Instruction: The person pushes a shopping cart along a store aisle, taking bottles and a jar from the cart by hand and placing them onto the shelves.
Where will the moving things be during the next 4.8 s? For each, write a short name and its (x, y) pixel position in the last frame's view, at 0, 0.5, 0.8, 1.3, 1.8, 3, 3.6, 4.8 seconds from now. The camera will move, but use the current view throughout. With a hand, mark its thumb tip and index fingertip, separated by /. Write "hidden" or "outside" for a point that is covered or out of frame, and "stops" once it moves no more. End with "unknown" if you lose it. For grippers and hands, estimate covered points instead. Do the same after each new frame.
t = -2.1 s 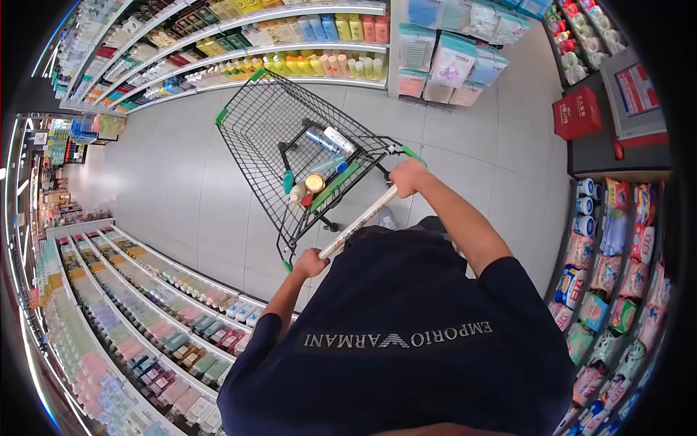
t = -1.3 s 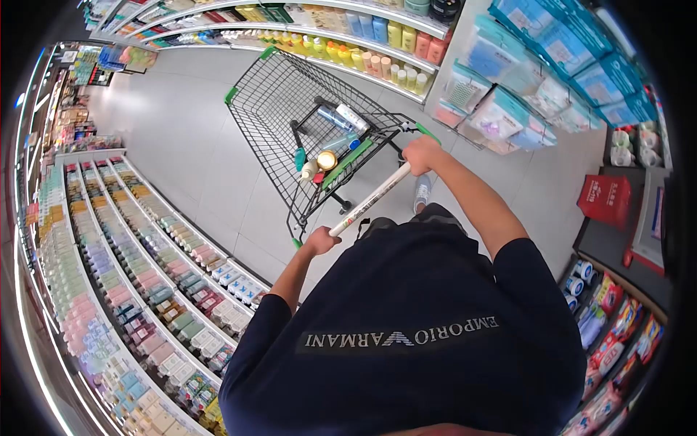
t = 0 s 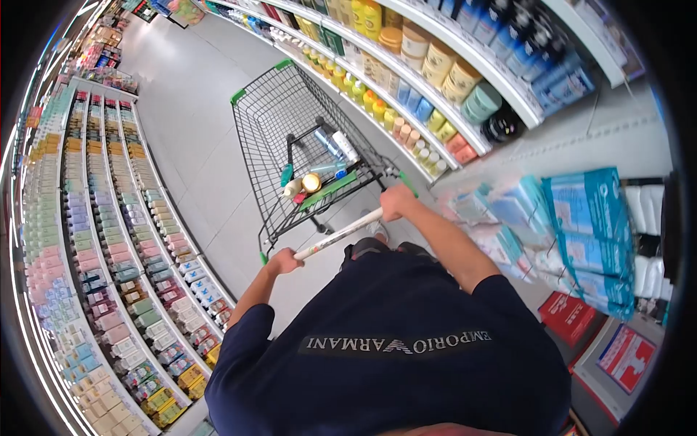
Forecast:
wire shopping cart with green trim: (305, 153) (265, 132) (254, 124) (235, 106) (225, 85) (181, 71) (178, 58) (157, 62)
left hand: (302, 265)/(296, 261) (243, 238)/(238, 236) (233, 225)/(228, 226) (248, 194)/(243, 196) (260, 134)/(256, 143) (184, 126)/(182, 131) (169, 114)/(167, 119) (157, 99)/(156, 104)
right hand: (394, 214)/(393, 209) (328, 211)/(333, 207) (315, 195)/(318, 193) (318, 125)/(319, 125) (302, 56)/(302, 58) (229, 68)/(233, 68) (209, 65)/(214, 66) (188, 53)/(192, 53)

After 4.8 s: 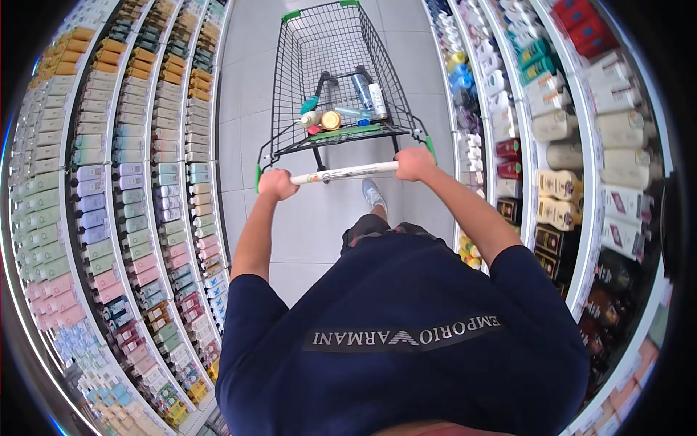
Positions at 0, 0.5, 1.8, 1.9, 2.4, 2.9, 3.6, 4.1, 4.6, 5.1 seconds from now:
wire shopping cart with green trim: (332, 83) (313, 51) outside outside outside outside outside outside outside outside
white shampoo bottle with gold cap: (377, 99) (377, 99) (377, 99) (377, 99) (377, 99) (377, 99) (377, 99) (377, 99) (377, 99) (375, 10)
left hand: (295, 185)/(287, 183) (332, 132)/(323, 135) (352, 42)/(343, 48) (350, 36)/(341, 43) (328, 14)/(321, 20) (318, 2)/(311, 7) outside/(327, 1) outside/(337, 4) outside outside
right hand: (403, 172)/(404, 167) (431, 88)/(431, 87) (428, 8)/(428, 10) (425, 5)/(425, 7) outside outside outside outside outside (373, 13)/(381, 15)

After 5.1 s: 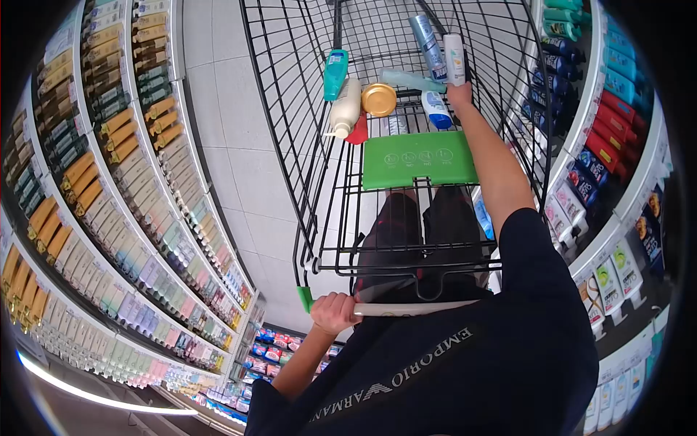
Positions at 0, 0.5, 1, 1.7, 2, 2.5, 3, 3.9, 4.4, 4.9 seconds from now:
wire shopping cart with green trim: (397, 93) (398, 57) (456, 30) (533, 140) (558, 147) (556, 148) (567, 92) (570, 76) (581, 95) (603, 99)
white shampoo bottle with gold cap: (455, 60) (450, 66) (522, 84) (553, 411) outside (549, 431) (552, 425) outside hidden hidden
left hand: (355, 298)/(347, 308) (356, 294)/(349, 299) (359, 278)/(350, 256) (429, 268)/(406, 243) (426, 266)/(409, 243) (427, 269)/(417, 240) (426, 268)/(417, 241) (425, 265)/(418, 239) (432, 269)/(426, 243) (434, 275)/(425, 247)
right hand: (446, 82)/(460, 82) (450, 76)/(457, 83) (598, 262)/(597, 223) outside outside outside outside outside (499, 295)/(527, 279) (515, 283)/(520, 268)

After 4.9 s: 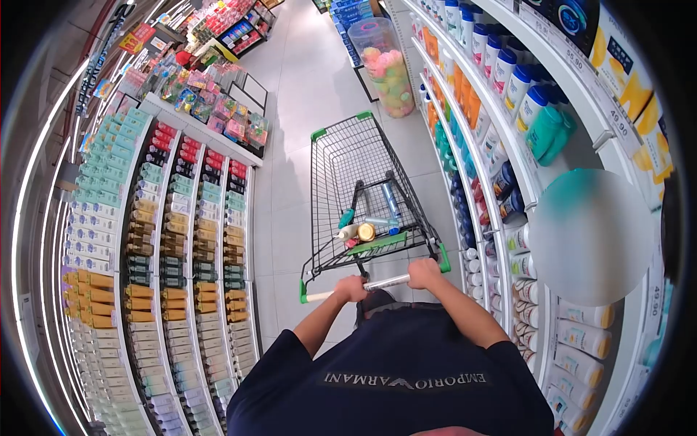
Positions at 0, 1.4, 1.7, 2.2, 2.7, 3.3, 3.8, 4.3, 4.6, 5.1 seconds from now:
wire shopping cart with green trim: (363, 198) (335, 146) (324, 131) (327, 114) (331, 110) (309, 112) (284, 111) (279, 106) (281, 98) (278, 95)
left hand: (368, 293)/(364, 287) (330, 227)/(327, 226) (322, 202)/(320, 204) (341, 176)/(339, 178) (361, 165)/(361, 162) (328, 175)/(323, 181) (307, 158)/(305, 165) (309, 141)/(307, 149) (313, 130)/(311, 139) (318, 110)/(317, 118)
right hand: (414, 281)/(416, 276) (371, 215)/(375, 213) (363, 195)/(368, 194) (378, 158)/(382, 156) (397, 126)/(397, 127) (373, 115)/(374, 117) (345, 106)/(345, 107) (333, 91)/(334, 91) (330, 79)/(330, 81) (326, 70)/(326, 72)

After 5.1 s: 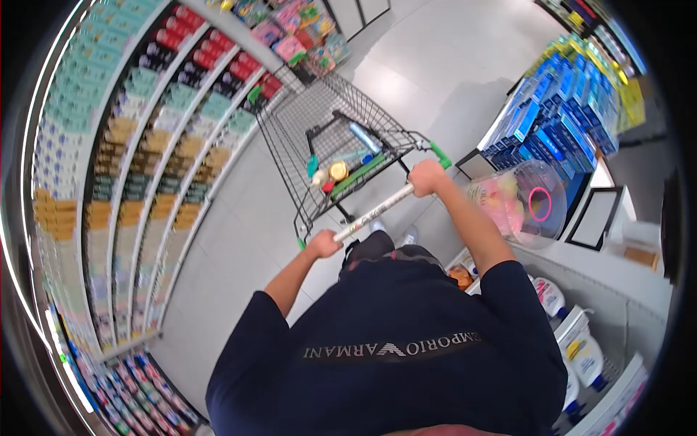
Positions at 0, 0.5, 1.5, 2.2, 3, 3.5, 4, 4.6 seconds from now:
wire shopping cart with green trim: (332, 144) (311, 129) (269, 111) (271, 87) (263, 95) (243, 109) (221, 129) (206, 140)
left hand: (341, 245)/(335, 243) (342, 226)/(339, 226) (329, 177)/(329, 180) (346, 141)/(343, 150) (350, 140)/(347, 151) (329, 134)/(328, 144) (303, 136)/(304, 145) (278, 127)/(281, 134)
right hand: (422, 191)/(421, 186) (415, 154)/(415, 150) (373, 96)/(374, 93) (358, 60)/(357, 59) (343, 59)/(342, 59) (313, 61)/(312, 63) (286, 71)/(285, 71) (258, 70)/(256, 72)

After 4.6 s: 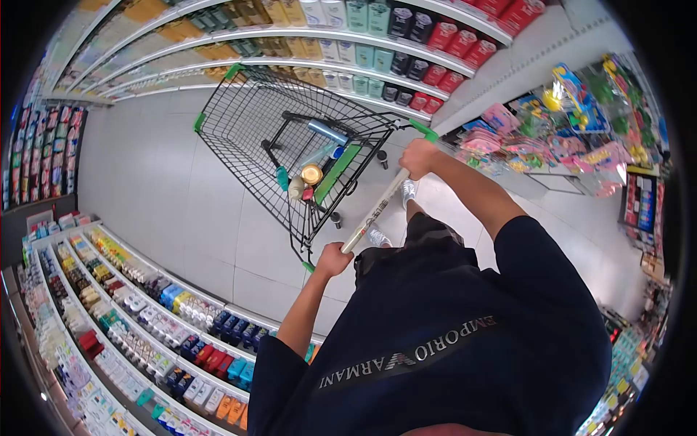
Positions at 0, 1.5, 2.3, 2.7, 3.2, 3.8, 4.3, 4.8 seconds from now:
wire shopping cart with green trim: (296, 150) (270, 117) (226, 131) (207, 129) (186, 122) (172, 122) (156, 127) (140, 129)
left hand: (350, 254)/(345, 254) (341, 212)/(335, 216) (280, 224)/(277, 226) (260, 213)/(257, 216) (238, 190)/(238, 193) (225, 187)/(224, 192) (202, 182)/(203, 186) (178, 160)/(181, 163)
right hand: (415, 173)/(412, 167) (387, 121)/(383, 115) (335, 138)/(334, 131) (307, 124)/(306, 119) (270, 96)/(269, 94) (247, 92)/(248, 90) (221, 92)/(221, 90) (196, 84)/(196, 82)

